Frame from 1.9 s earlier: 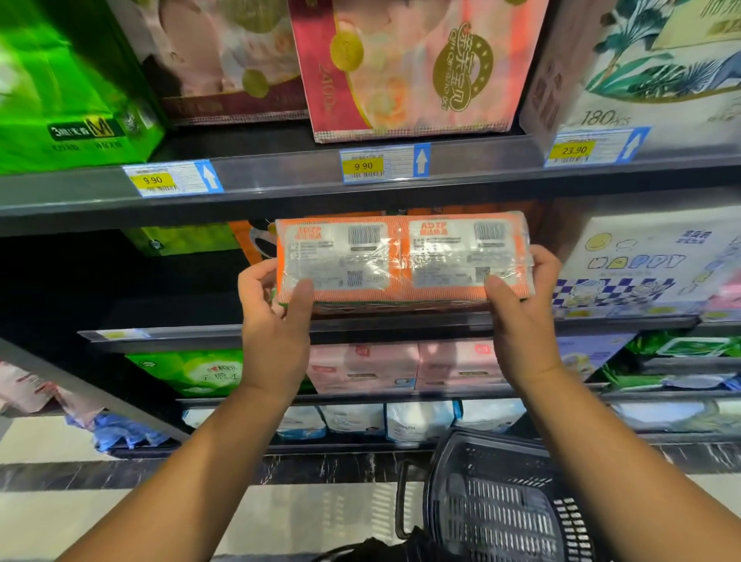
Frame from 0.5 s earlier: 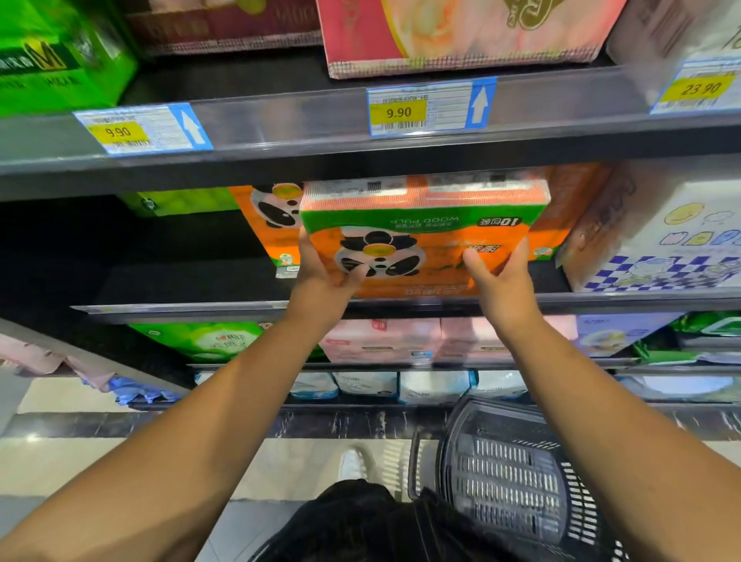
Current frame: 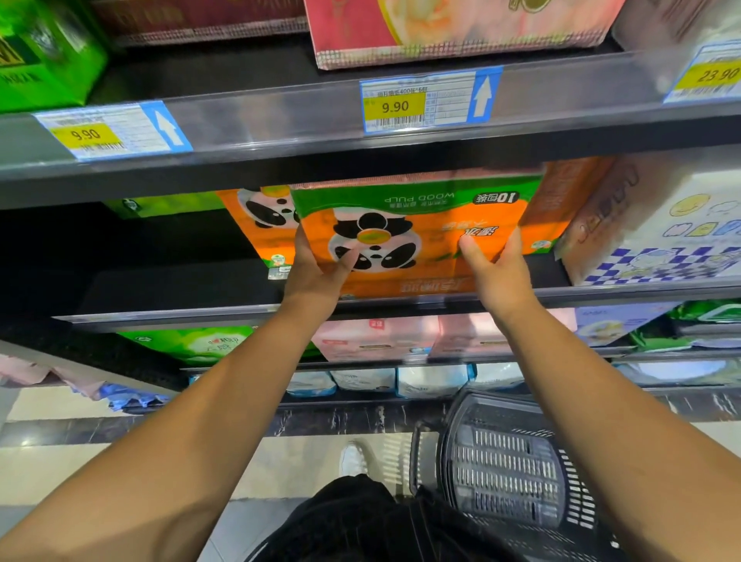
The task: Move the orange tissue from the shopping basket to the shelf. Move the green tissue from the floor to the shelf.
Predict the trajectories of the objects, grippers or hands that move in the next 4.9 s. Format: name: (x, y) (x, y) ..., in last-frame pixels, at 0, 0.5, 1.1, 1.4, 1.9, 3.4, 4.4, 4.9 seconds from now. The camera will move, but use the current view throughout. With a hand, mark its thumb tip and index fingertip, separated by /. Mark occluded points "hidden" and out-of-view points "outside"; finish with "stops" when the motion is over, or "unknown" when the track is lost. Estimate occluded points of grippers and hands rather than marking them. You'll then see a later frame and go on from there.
orange panda tissue pack: (415, 234) (422, 242) (425, 250) (427, 245) (417, 239) (334, 312) hidden hidden
left hand: (355, 244)/(311, 217) (347, 255)/(328, 242) (341, 251)/(325, 235) (338, 223)/(315, 211) (337, 229)/(302, 218) outside unknown
right hand: (463, 233)/(489, 214) (467, 249)/(486, 230) (475, 250)/(491, 228) (484, 228)/(497, 217) (471, 227)/(488, 216) (104, 443)/(92, 350) outside outside

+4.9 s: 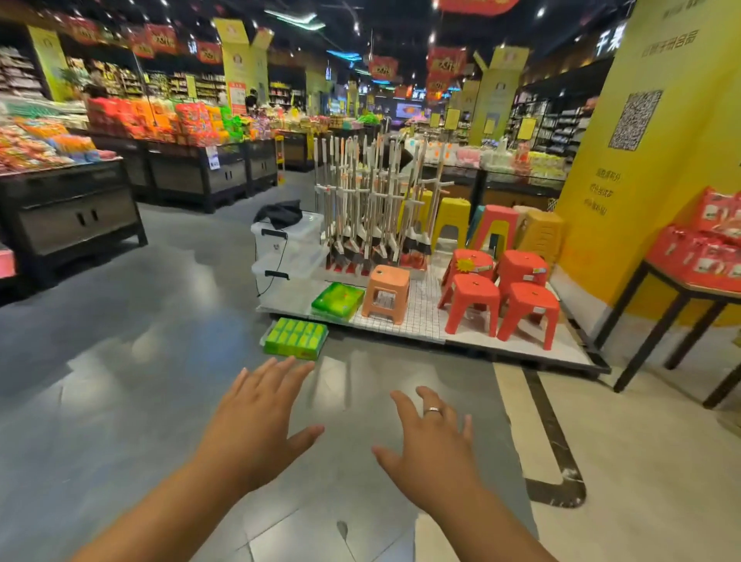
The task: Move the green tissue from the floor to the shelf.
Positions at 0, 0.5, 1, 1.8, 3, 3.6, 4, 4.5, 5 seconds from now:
green tissue pack with large logo: (338, 300) (338, 300) (338, 300) (338, 300) (343, 299) (339, 276) (341, 246) (369, 243) (395, 278)
left hand: (322, 411)/(311, 344) (334, 272)/(327, 244) (337, 243)/(329, 229) (332, 240)/(330, 237) (332, 290)/(327, 291) (330, 267)/(323, 269) (331, 237)/(327, 237) (363, 231)/(367, 226) (421, 256)/(455, 248)
right hand: (375, 427)/(393, 374) (353, 289)/(368, 268) (355, 247)/(364, 236) (345, 244)/(354, 241) (349, 297)/(357, 300) (348, 268)/(358, 275) (348, 238)/(365, 248) (374, 238)/(394, 243) (384, 263)/(419, 285)

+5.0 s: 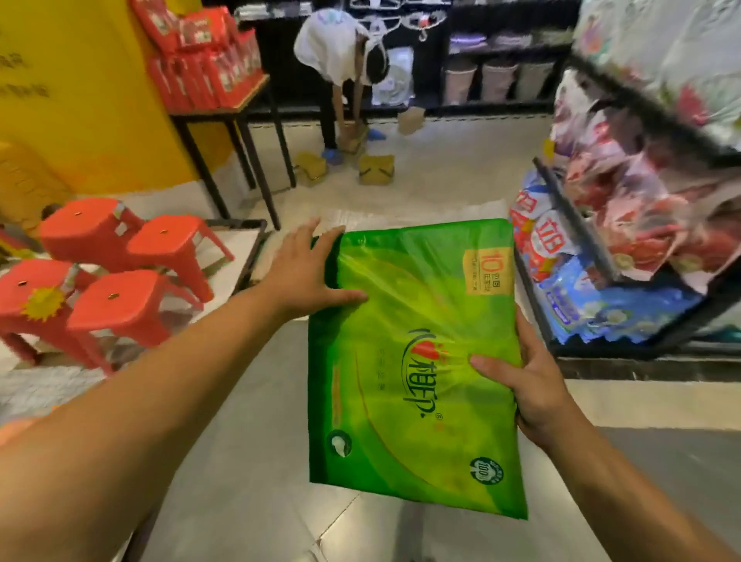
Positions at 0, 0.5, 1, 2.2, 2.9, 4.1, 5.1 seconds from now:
green tissue pack with large logo: (417, 365) (619, 329) outside outside outside outside outside
left hand: (377, 293)/(356, 224) (588, 268)/(596, 259) outside outside outside outside outside
right hand: (476, 370)/(497, 302) (683, 339)/(699, 292) outside outside outside outside outside

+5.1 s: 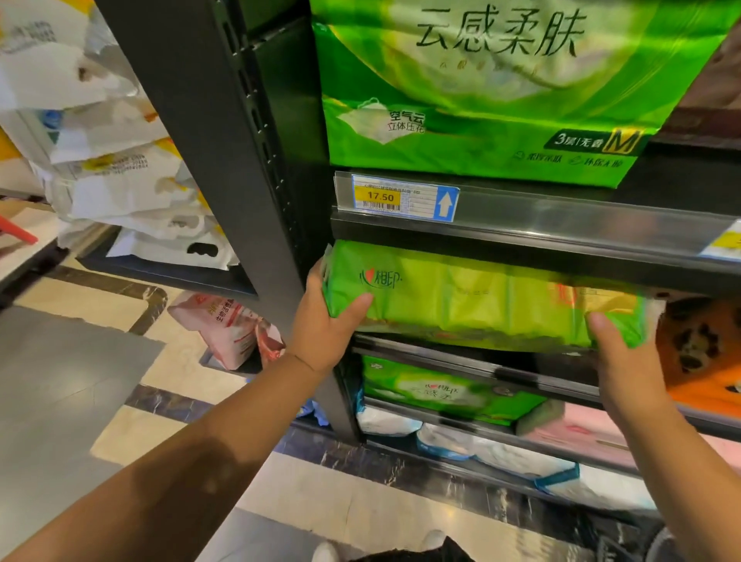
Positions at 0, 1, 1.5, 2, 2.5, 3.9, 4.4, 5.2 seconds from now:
green tissue pack with large logo: (486, 301) (462, 291) (464, 284) (464, 278) (463, 270) (443, 282) hidden hidden
left hand: (375, 293)/(336, 254) (418, 318)/(359, 292) (430, 291)/(362, 274) (436, 285)/(375, 267) (416, 286)/(375, 254) (246, 481)/(212, 417) outside outside
right hand: (584, 308)/(602, 294) (507, 323)/(538, 316) (509, 315)/(547, 327) (494, 332)/(506, 312) (484, 323)/(502, 321) (293, 477)/(302, 387) outside outside

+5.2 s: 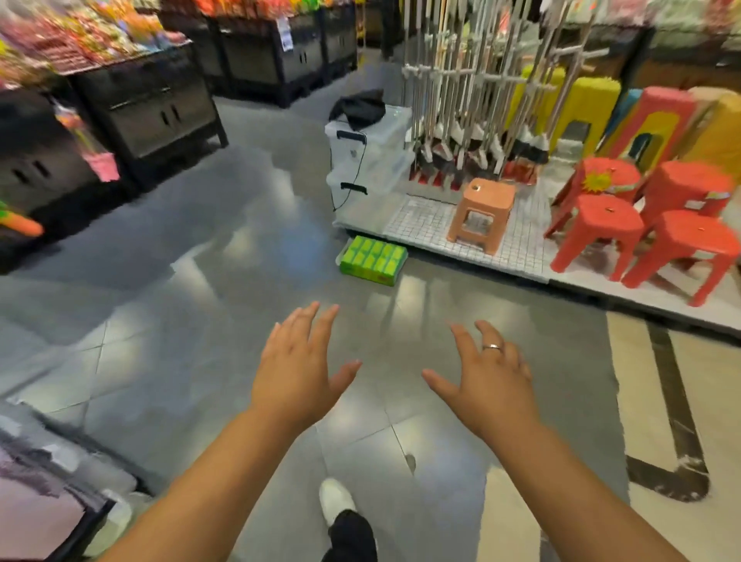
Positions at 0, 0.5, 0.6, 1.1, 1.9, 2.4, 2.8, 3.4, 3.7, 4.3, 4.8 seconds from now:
green tissue multipack with ten panels: (373, 260) (373, 260) (373, 260) (373, 260) (373, 260) (373, 260) (373, 259) (376, 253) (375, 236) (379, 194) (375, 236)
left hand: (357, 358)/(330, 308) (340, 195)/(328, 185) (341, 182)/(331, 176) (353, 138)/(345, 133) (361, 194)/(362, 189) (359, 241)/(354, 235) (359, 245)/(351, 242) (360, 231)/(353, 234) (363, 213)/(361, 218) (371, 160)/(374, 159) (384, 186)/(398, 183)
right hand: (426, 363)/(455, 315) (380, 203)/(401, 184) (378, 192)/(398, 176) (375, 144)/(388, 134) (372, 194)/(387, 192) (382, 247)/(396, 247) (381, 249)/(399, 252) (386, 241)/(400, 248) (388, 222)/(401, 228) (386, 177)/(407, 198) (365, 209)/(387, 244)

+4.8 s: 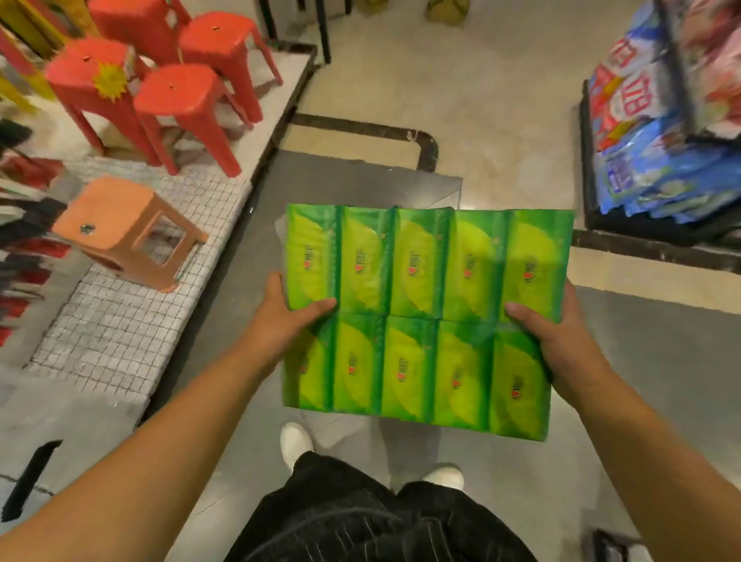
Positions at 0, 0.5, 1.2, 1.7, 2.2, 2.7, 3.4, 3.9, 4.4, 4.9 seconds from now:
green tissue multipack with ten panels: (423, 319) outside outside outside outside outside outside outside outside outside
left hand: (336, 296)/(303, 275) (708, 228)/(659, 179) outside outside outside outside outside outside outside outside
right hand: (504, 299)/(530, 266) outside outside outside outside outside outside outside outside outside

